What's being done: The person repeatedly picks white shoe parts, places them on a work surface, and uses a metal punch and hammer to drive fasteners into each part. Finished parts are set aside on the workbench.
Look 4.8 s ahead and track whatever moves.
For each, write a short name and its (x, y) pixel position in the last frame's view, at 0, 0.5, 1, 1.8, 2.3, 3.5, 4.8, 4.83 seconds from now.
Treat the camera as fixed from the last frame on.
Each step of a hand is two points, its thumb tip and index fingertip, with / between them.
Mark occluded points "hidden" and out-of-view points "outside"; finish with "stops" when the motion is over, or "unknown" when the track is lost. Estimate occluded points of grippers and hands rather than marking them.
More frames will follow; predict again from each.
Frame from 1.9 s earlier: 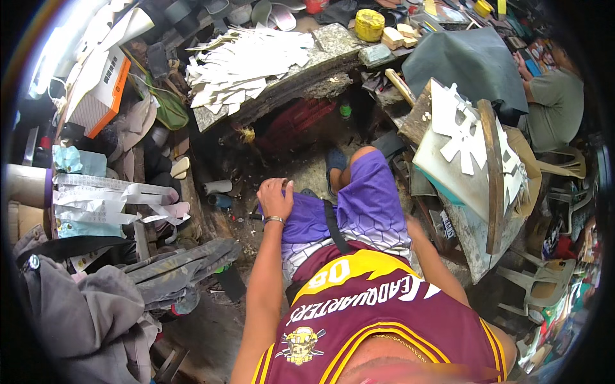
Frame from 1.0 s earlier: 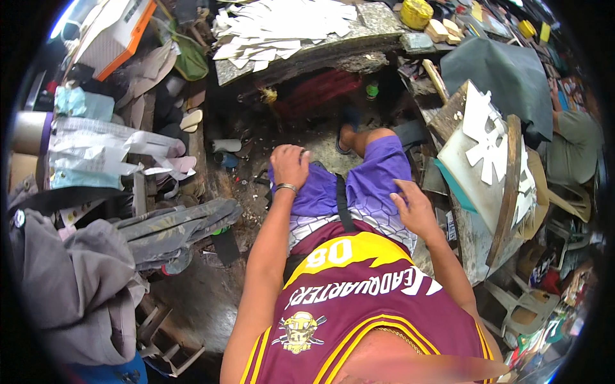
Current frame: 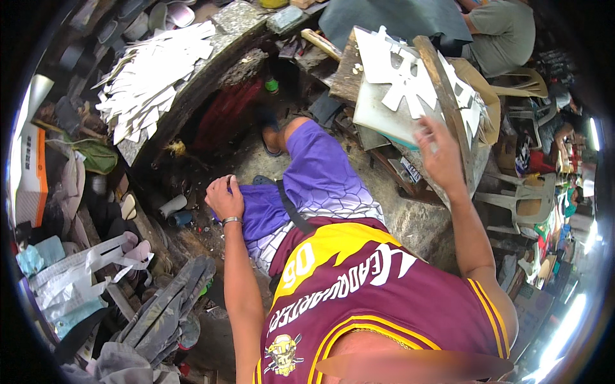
white cutting board on wooden base: (404, 106) (404, 106) (404, 118) (403, 120) (378, 145) (277, 199) (272, 191) (272, 191)
long wooden striking stick: (449, 108) (449, 108) (449, 110) (446, 112) (433, 120) (278, 171) (297, 242) (297, 242)
white sandal upper with buckle: (399, 73) (399, 73) (399, 80) (399, 86) (364, 107) (227, 206) (232, 204) (232, 204)
white sandal upper with buckle: (465, 101) (465, 101) (464, 98) (464, 102) (453, 101) (286, 136) (298, 137) (298, 137)
left hand: (233, 178)/(230, 177) (318, 103)/(312, 97) (358, 83)/(337, 73) (352, 68)/(336, 79) (296, 110)/(293, 115) (200, 243)/(207, 236) (187, 194)/(176, 184) (197, 195)/(184, 183)
right hand: (419, 138)/(422, 119) (466, 115)/(478, 115) (477, 131)/(480, 137) (479, 126)/(472, 131) (475, 124)/(466, 125) (323, 111)/(334, 109) (336, 238)/(317, 221) (335, 238)/(316, 221)

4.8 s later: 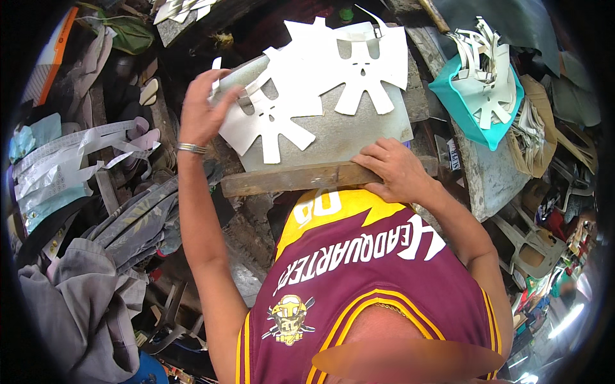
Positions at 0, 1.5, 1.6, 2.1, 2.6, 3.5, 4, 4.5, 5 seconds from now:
long wooden striking stick: (327, 176) (324, 162) stops
white sandal upper with buckle: (269, 111) (345, 60) (348, 63) (373, 80) (495, 94) (494, 76) (494, 76) (494, 76) hidden
white sandal upper with buckle: (360, 67) (360, 67) (360, 67) (399, 83) (500, 94) (493, 91) stops
left hand: (233, 90)/(222, 74) (358, 61)/(357, 35) (360, 63)/(359, 33) (400, 73)/(395, 56) (437, 82)/(462, 64) outside outside outside outside
right hand: (366, 188)/(355, 161) (427, 77)/(423, 69) (424, 78)/(420, 71) (426, 73)/(421, 60) (523, 94)/(526, 87) (366, 108)/(371, 93) (366, 111)/(373, 92) (361, 113)/(367, 92) (360, 113)/(367, 92)

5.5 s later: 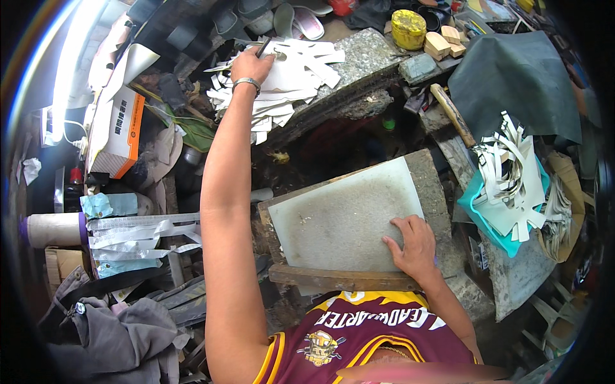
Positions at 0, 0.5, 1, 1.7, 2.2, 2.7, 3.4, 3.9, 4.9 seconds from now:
long wooden striking stick: (348, 279) (348, 279) (348, 279) (348, 279) (348, 279) (348, 279) (360, 247) (430, 201) (439, 223)
white sandal upper with buckle: (293, 67) (304, 62) (303, 62) (368, 199) (375, 225) (385, 225) stops
white sandal upper with buckle: hidden hidden (294, 74) (332, 229) (308, 236) (309, 241) (289, 240) stops
dark metal punch: (262, 48) (289, 49) (274, 46) (307, 162) (286, 201) (286, 205) (246, 202) (372, 227) (322, 182)
left hand: (274, 57)/(266, 52) (284, 62)/(275, 58) (280, 53)/(271, 51) (318, 165)/(323, 150) (287, 208)/(291, 192) (290, 215)/(289, 198) (267, 207)/(268, 203) (364, 238)/(366, 224) (321, 186)/(326, 168)

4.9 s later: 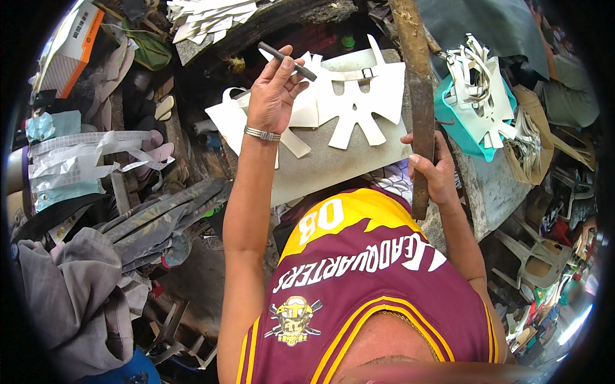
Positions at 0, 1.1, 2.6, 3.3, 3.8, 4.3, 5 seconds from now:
long wooden striking stick: (420, 96) (393, 89) (400, 89) (387, 90) (384, 87) (383, 88) (380, 84)
dark metal punch: (287, 61) (254, 56) (328, 73) (330, 73) (331, 74) (334, 76) (338, 77)
left hand: (288, 62)/(291, 51) (251, 53)/(264, 41) (330, 82)/(330, 67) (332, 83)/(331, 70) (333, 85)/(333, 71) (332, 87)/(334, 75) (337, 88)/(338, 76)
right hand: (413, 158)/(414, 138) (399, 159)/(401, 141) (390, 139)/(401, 104) (383, 144)/(392, 112) (382, 142)/(391, 112) (386, 144)/(397, 114) (398, 135)/(413, 85)

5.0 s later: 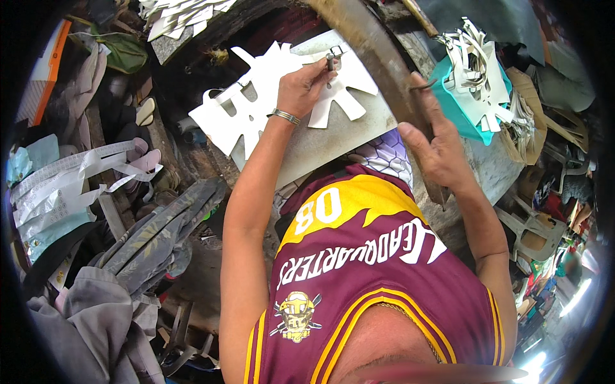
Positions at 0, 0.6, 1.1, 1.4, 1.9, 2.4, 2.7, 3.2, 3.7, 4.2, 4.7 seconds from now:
long wooden striking stick: (389, 77) (376, 94) (416, 78) (406, 80) (398, 83) (390, 82) (381, 79) (519, 138) (420, 70) (357, 76) (332, 89)
dark metal punch: (332, 63) (334, 69) (300, 52) (305, 63) (312, 64) (314, 66) (317, 66) (323, 66) (299, 61) (214, 93) (240, 94)
left hand: (331, 75)/(332, 62) (334, 79)/(335, 67) (307, 55)/(309, 53) (313, 69)/(313, 61) (318, 72)/(317, 64) (320, 74)/(319, 65) (323, 77)/(321, 68) (326, 77)/(322, 68) (309, 62)/(303, 64) (226, 94)/(222, 86) (248, 101)/(246, 90)
right hand: (406, 129)/(421, 75) (402, 148)/(406, 99) (410, 142)/(436, 87) (403, 142)/(429, 84) (396, 143)/(420, 85) (393, 143)/(413, 85) (389, 136)/(404, 78) (546, 165)/(520, 75) (406, 115)/(432, 57) (369, 142)/(382, 78) (355, 159)/(362, 89)

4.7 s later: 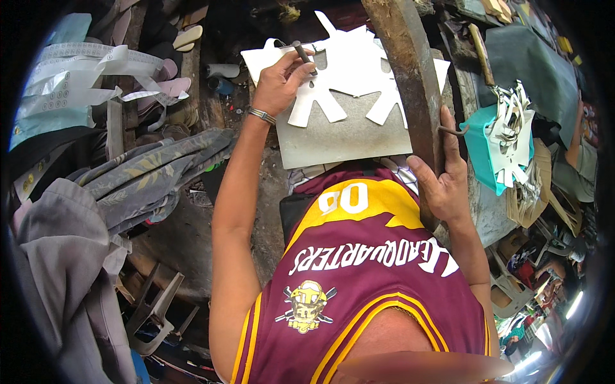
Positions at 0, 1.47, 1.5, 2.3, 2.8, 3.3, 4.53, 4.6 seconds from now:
long wooden striking stick: (416, 91) (390, 86) (398, 85) (421, 76) (400, 88) (389, 90) (368, 90) (368, 90)
dark metal punch: (305, 57) (313, 60) (314, 60) (297, 53) (293, 62) stops
left hand: (310, 66)/(311, 55) (319, 74)/(317, 59) (319, 74)/(317, 59) (305, 61)/(302, 60) stops
right hand: (410, 162)/(442, 104) (394, 153)/(414, 88) (400, 151)/(426, 86) (409, 143)/(440, 86) (400, 156)/(423, 98) (393, 158)/(412, 100) (382, 159)/(395, 99) (381, 159)/(394, 99)

